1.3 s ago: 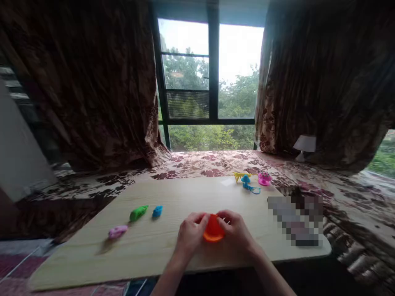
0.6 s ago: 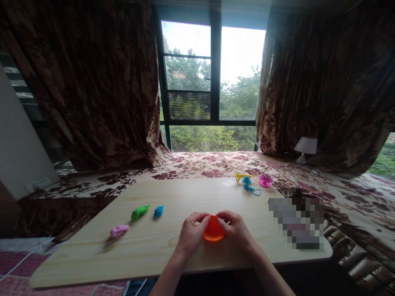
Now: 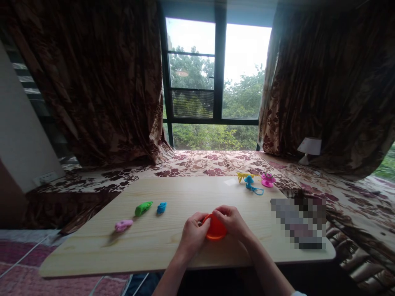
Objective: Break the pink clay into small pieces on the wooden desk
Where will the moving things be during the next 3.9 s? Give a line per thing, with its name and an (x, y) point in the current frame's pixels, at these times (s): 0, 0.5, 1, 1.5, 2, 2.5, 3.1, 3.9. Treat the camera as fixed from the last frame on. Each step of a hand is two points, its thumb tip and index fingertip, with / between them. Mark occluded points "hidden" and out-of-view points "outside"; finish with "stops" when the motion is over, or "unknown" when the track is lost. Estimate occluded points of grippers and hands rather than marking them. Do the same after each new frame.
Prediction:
right hand: (216, 212)/(213, 217) (212, 212)/(212, 216) (215, 215)/(212, 217) (217, 213)/(215, 214) (217, 212)/(212, 212) (217, 214)/(213, 214) (214, 218)/(209, 215) (216, 216)/(211, 208)

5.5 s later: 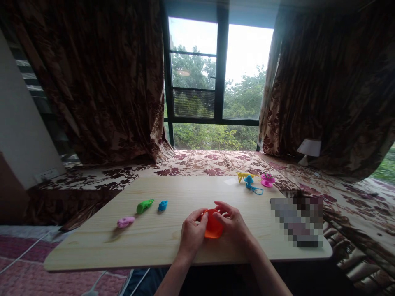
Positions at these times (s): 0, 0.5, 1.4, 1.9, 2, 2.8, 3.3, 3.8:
right hand: (216, 214)/(213, 205) (216, 215)/(210, 211) (217, 215)/(212, 215) (218, 214)/(214, 214) (218, 215)/(215, 216) (220, 213)/(216, 208) (217, 215)/(211, 214) (214, 215)/(210, 214)

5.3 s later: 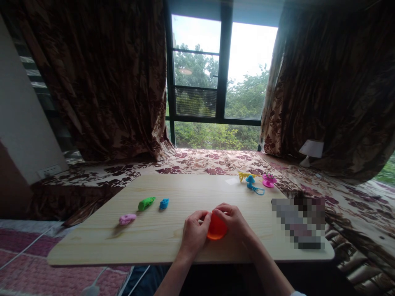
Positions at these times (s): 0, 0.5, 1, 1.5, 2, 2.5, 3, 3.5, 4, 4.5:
right hand: (216, 211)/(213, 214) (219, 215)/(215, 213) (218, 213)/(212, 212) (214, 212)/(212, 215) (218, 212)/(213, 214) (218, 214)/(212, 213) (217, 216)/(211, 210) (219, 220)/(213, 208) (218, 213)/(215, 212) (219, 209)/(218, 219)

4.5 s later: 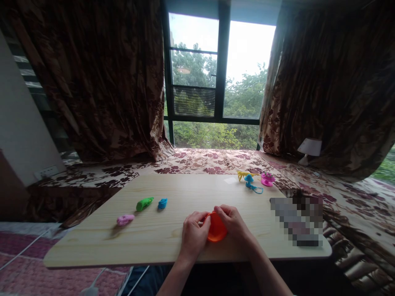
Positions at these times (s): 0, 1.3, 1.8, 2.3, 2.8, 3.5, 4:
right hand: (217, 209)/(216, 219) (219, 214)/(215, 214) (216, 216)/(211, 214) (220, 215)/(216, 214) (219, 215)/(212, 214) (218, 217)/(209, 212) (219, 217)/(212, 214)

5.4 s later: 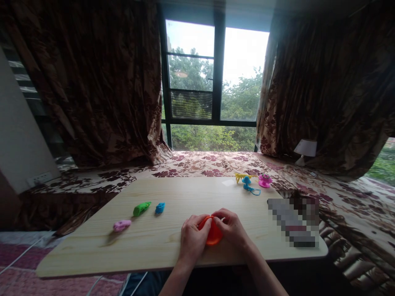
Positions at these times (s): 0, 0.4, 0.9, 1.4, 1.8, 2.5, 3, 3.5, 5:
left hand: (209, 219)/(211, 217) (209, 218)/(211, 217) (205, 216)/(206, 217) (207, 217)/(208, 214) (206, 217)/(210, 216) (207, 220)/(207, 220) (207, 220)/(205, 217) (206, 220)/(205, 216) (203, 220)/(202, 215)

